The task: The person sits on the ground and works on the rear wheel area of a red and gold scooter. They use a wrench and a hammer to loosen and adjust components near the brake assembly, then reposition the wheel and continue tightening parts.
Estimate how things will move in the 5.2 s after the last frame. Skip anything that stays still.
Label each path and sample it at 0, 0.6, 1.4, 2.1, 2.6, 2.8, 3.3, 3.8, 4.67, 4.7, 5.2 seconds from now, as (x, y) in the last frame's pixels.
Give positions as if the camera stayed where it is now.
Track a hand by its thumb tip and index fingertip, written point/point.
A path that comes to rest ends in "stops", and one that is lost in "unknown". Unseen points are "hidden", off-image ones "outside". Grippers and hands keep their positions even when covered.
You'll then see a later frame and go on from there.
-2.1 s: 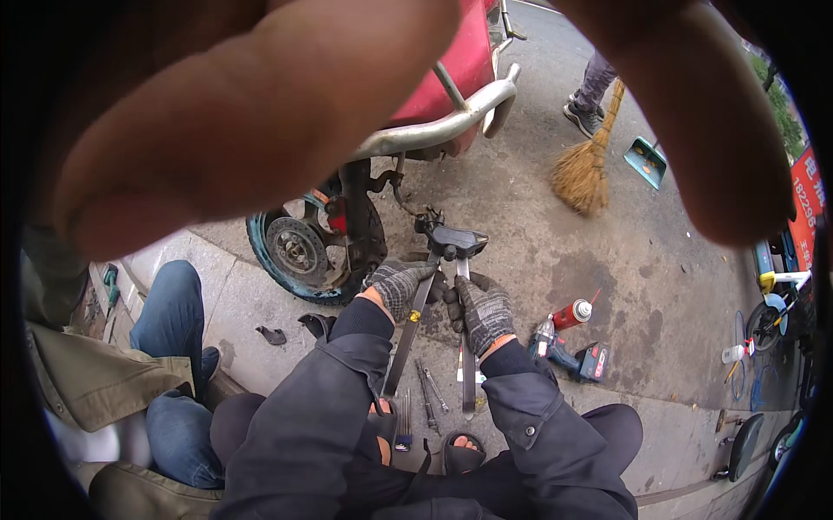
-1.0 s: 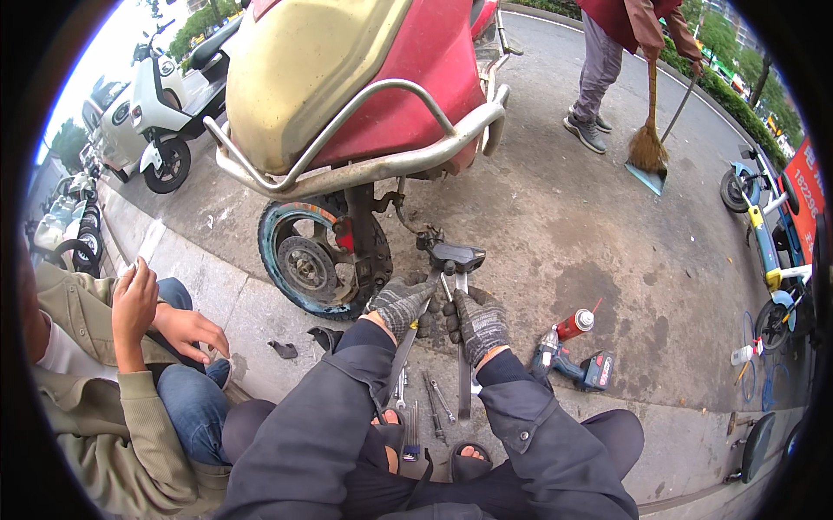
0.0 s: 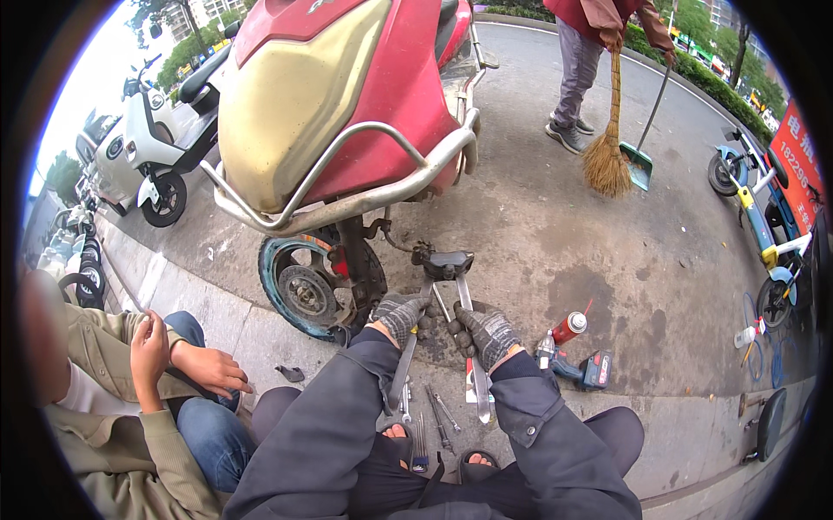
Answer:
metal tire lever with yellow label: (410, 343) (427, 353) (451, 347) (441, 341) (436, 340) (448, 340) (446, 342) hidden hidden hidden hidden
plain metal tire lever: (474, 344) (471, 346) (471, 348) (462, 343) (479, 331) (481, 333) (482, 328) (486, 333) stops
black brake caliper: (444, 263) (448, 263) (451, 265) (451, 258) (454, 258) (456, 259) (456, 250) (458, 263) stops
left hand: (430, 298)/(433, 300) (445, 292)/(447, 300) (445, 299)/(448, 304) (441, 291)/(445, 303) (442, 281)/(449, 296) (448, 287)/(456, 299) (456, 277)/(463, 285) unknown
right hand: (458, 311)/(453, 313) (454, 307)/(455, 316) (455, 308)/(453, 321) (447, 309)/(445, 318) (472, 296)/(460, 310) (471, 294)/(464, 307) (474, 290)/(468, 301) (475, 300)/(469, 314) (474, 305)/(469, 315) (475, 306)/(470, 315) (474, 298)/(471, 313)

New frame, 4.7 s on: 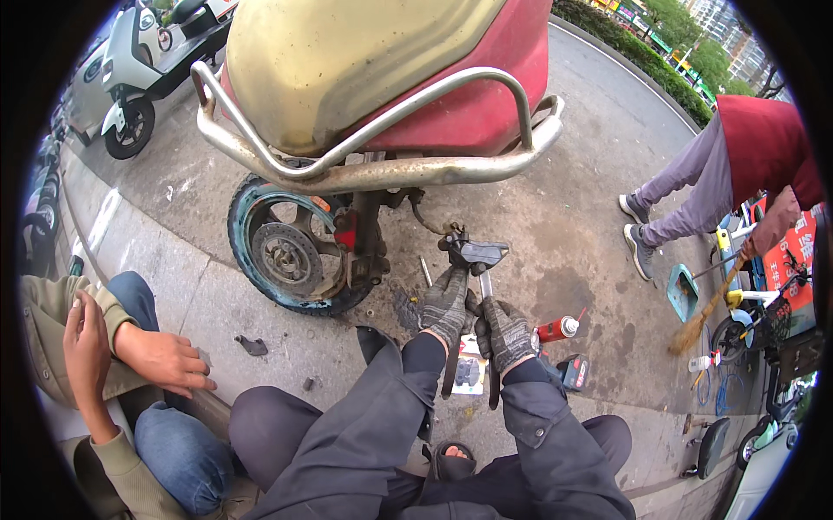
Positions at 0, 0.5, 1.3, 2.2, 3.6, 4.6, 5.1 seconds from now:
metal tire lever with yellow label: hidden hidden (412, 327) (398, 336) (409, 334) stops
plain metal tire lever: (493, 338) (500, 337) (483, 339) (480, 294) (463, 361) (468, 362) (466, 355)
black brake caliper: (476, 253) (478, 248) (441, 264) (442, 271) (470, 265) stops
right hand: (488, 301)/(478, 309) (491, 294)/(484, 309) (484, 313)/(472, 322) (466, 269)/(465, 256) (467, 323)/(457, 327) (468, 298)/(460, 301) (476, 255)/(462, 282)

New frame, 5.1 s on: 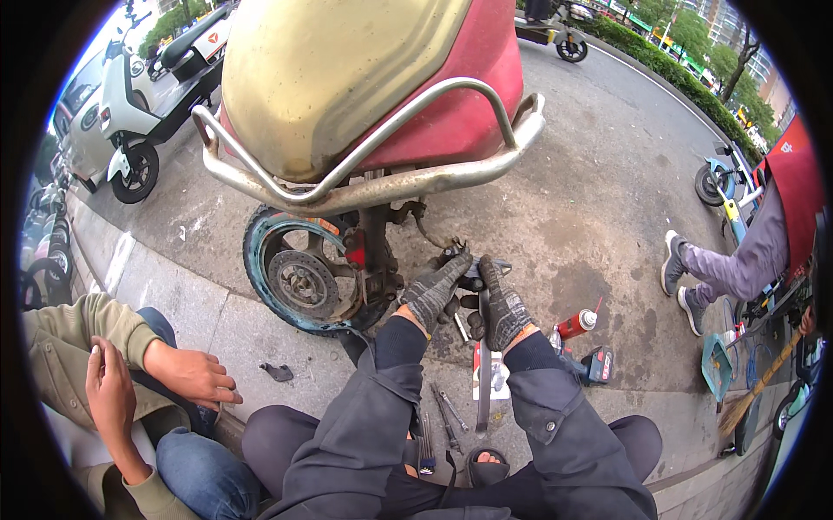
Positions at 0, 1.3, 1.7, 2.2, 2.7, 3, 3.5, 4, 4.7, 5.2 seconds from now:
metal tire lever with yellow label: (427, 341) (444, 356) (450, 358) (456, 355) (450, 353) (450, 354) (452, 345) (458, 450) (458, 355) (477, 331)
plain metal tire lever: (485, 357) (486, 354) (486, 356) (497, 353) (503, 351) (502, 352) (504, 348) (503, 344) stops
black brake caliper: (476, 272) (476, 267) (481, 267) (484, 261) (481, 262) (483, 264) (478, 260) (478, 257) (479, 255) (481, 249)
left hand: (466, 257)/(468, 266) (473, 251)/(475, 265) (473, 250)/(479, 269) (475, 247)/(481, 259) (472, 248)/(481, 261) (471, 247)/(480, 259) (458, 285)/(466, 288) (473, 405)/(478, 416) (463, 365)/(473, 357) (481, 321)/(498, 324)
right hand: (483, 259)/(473, 287) (505, 252)/(478, 273) (509, 251)/(482, 274) (490, 371)/(484, 373) (499, 367)/(490, 379) (501, 368)/(493, 381) (499, 366)/(493, 372) (500, 361)/(492, 368) (498, 359)/(492, 369) (497, 357)/(496, 362)

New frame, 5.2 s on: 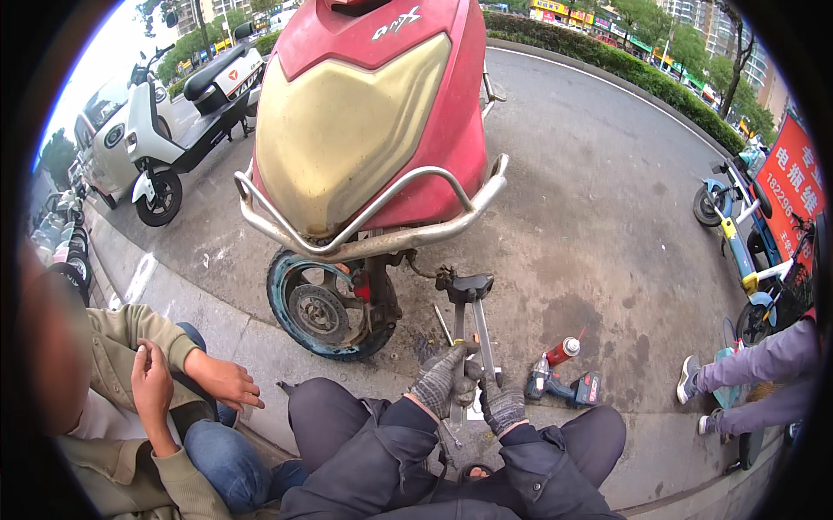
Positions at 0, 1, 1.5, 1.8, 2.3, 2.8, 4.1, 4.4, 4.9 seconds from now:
metal tire lever with yellow label: (458, 354) (448, 355) (447, 365) (446, 366) (445, 365) (442, 368) (444, 357) (456, 351) (464, 342)
plain metal tire lever: (488, 364) (501, 356) (486, 368) (489, 371) (507, 364) (533, 330) (532, 323) (531, 326) (537, 313)
black brake caliper: (466, 286) (447, 291) (464, 285) (462, 288) (462, 288) (463, 290) (471, 284) (475, 283) (481, 271)
left hand: (461, 345)/(477, 348) (452, 342)/(459, 346) (451, 351)/(459, 358) (450, 354)/(457, 361) (448, 354)/(455, 361) (445, 356)/(453, 364) (446, 346)/(456, 361) (456, 347)/(466, 359) (465, 335)/(464, 344)
right hand: (482, 378)/(483, 384) (496, 373)/(495, 380) (490, 379)/(484, 395) (494, 394)/(490, 398) (512, 380)/(507, 394) (531, 331)/(542, 347) (525, 328)/(549, 339) (526, 329)/(550, 343) (526, 321)/(556, 329)

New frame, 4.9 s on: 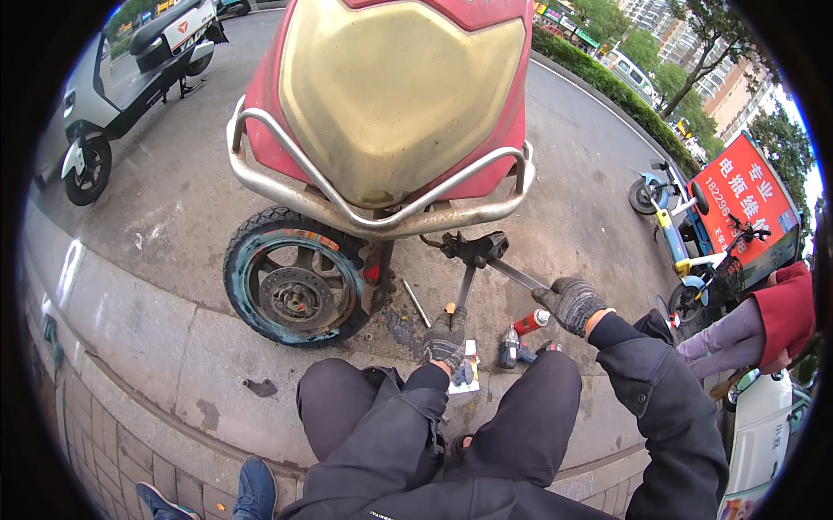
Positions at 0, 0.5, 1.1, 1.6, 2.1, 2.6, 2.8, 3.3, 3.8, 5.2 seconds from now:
metal tire lever with yellow label: (457, 318) (469, 319) (464, 316) (438, 326) (444, 336) (431, 340) (429, 342) (432, 347) (437, 342) (433, 339)
plain metal tire lever: (540, 289) (527, 306) (533, 300) (508, 320) (498, 326) (507, 330) (507, 330) (504, 328) (510, 329) (481, 356)
black brake caliper: (479, 248) (479, 248) (479, 244) (466, 263) (466, 258) (464, 275) (465, 275) (460, 282) (463, 279) hidden
left hand: (460, 312)/(454, 320) (471, 307)/(478, 320) (467, 307)/(471, 320) (439, 323)/(443, 335) (457, 277)/(457, 279) (457, 267)/(459, 271) (457, 267)/(461, 271) (455, 276)/(452, 277) (451, 269)/(451, 268) (479, 301)/(466, 294)
right hand: (535, 297)/(554, 303) (522, 305)/(532, 319) (531, 305)/(540, 315) (511, 325)/(517, 335) (497, 330)/(500, 339) (508, 330)/(507, 338) (510, 334)/(510, 340) (507, 331)/(507, 336) (514, 330)/(512, 336) (474, 366)/(474, 367)

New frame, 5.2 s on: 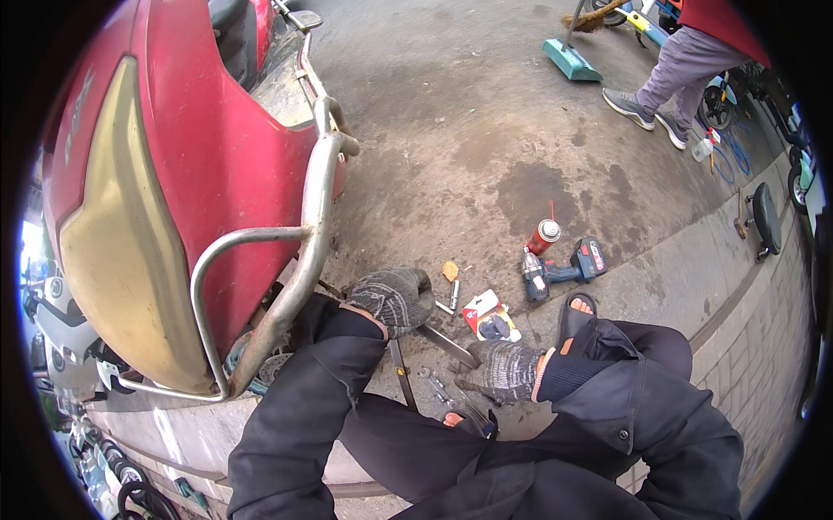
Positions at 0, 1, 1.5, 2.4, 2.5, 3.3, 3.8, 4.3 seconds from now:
metal tire lever with yellow label: (401, 372) (396, 372) (407, 350) (429, 352) (424, 349) (420, 327) (424, 343) (446, 354)
plain metal tire lever: (466, 359) (461, 361) (463, 331) (475, 319) (477, 317) (477, 359) (472, 319) (475, 367)
black brake caliper: hidden (388, 302) (400, 264) (421, 261) (420, 256) (425, 249) (403, 265) (381, 278)
left hand: (432, 300)/(420, 290) (376, 344)/(377, 337) (403, 317)/(412, 329) (408, 307)/(429, 321) (408, 307)/(428, 320) (408, 304)/(424, 314) (409, 318)/(417, 321) (453, 337)/(453, 337)
right hand: (455, 385)/(468, 369) (465, 385)/(452, 377) (462, 354)/(468, 354) (475, 333)/(489, 327) (474, 330)/(484, 326) (466, 326)/(471, 337) (494, 346)/(503, 342) (471, 378)/(476, 372)

